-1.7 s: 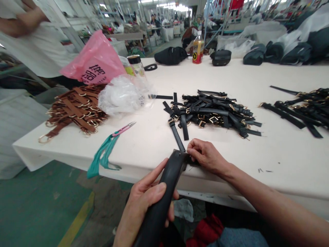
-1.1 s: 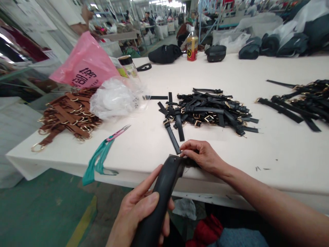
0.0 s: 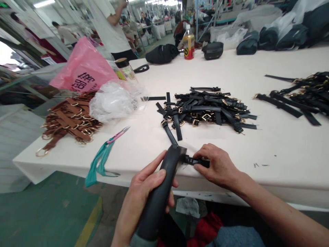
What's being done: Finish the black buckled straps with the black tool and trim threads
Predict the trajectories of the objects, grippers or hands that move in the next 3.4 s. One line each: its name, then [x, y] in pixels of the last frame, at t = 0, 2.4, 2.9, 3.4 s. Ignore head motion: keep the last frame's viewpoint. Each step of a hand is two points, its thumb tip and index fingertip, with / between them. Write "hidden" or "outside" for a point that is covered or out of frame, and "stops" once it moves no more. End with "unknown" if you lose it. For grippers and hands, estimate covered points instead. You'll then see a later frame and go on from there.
black handheld trimmer tool: [160, 192] [190, 194] [168, 190] hidden
left hand: [166, 169]/[165, 153] [197, 191]/[182, 166] [175, 180]/[161, 161] unknown
right hand: [197, 164]/[195, 160] [198, 165]/[195, 152] stops

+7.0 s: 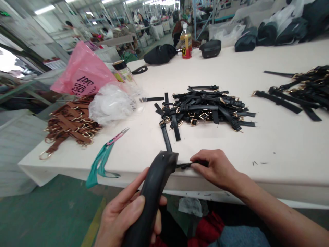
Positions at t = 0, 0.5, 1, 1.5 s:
black handheld trimmer tool: [150, 199] [167, 197] [185, 195] [172, 190]
black strap with gold buckle: [196, 163] [200, 164] [205, 164] [203, 164]
right hand: [194, 166]/[190, 165] [194, 163]/[194, 164] [200, 168]/[200, 163] [199, 168]/[200, 164]

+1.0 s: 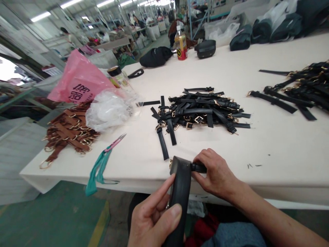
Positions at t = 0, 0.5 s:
black handheld trimmer tool: [178, 203] [166, 199]
left hand: [182, 198]/[174, 173] [169, 181]/[166, 163]

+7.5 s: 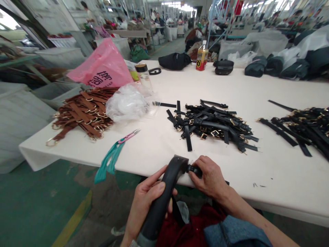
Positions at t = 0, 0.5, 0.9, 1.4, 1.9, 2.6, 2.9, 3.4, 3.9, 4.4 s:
black strap with gold buckle: [198, 172] [198, 174] [200, 173] [202, 173] [200, 175] [203, 178] [204, 179] [204, 178] [200, 175] [197, 174]
right hand: [193, 172]/[194, 171] [194, 174]/[191, 170] [198, 176]/[195, 172] [196, 173]/[196, 172] [196, 167]/[197, 171] [198, 169]/[198, 174] [198, 169]/[199, 173] [197, 168]/[197, 170] [200, 164]/[201, 167] [196, 167]/[197, 171]

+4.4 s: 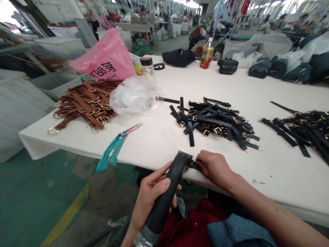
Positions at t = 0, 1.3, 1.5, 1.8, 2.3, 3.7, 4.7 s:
black strap with gold buckle: [199, 168] [199, 168] [197, 166] [194, 165] [205, 172] stops

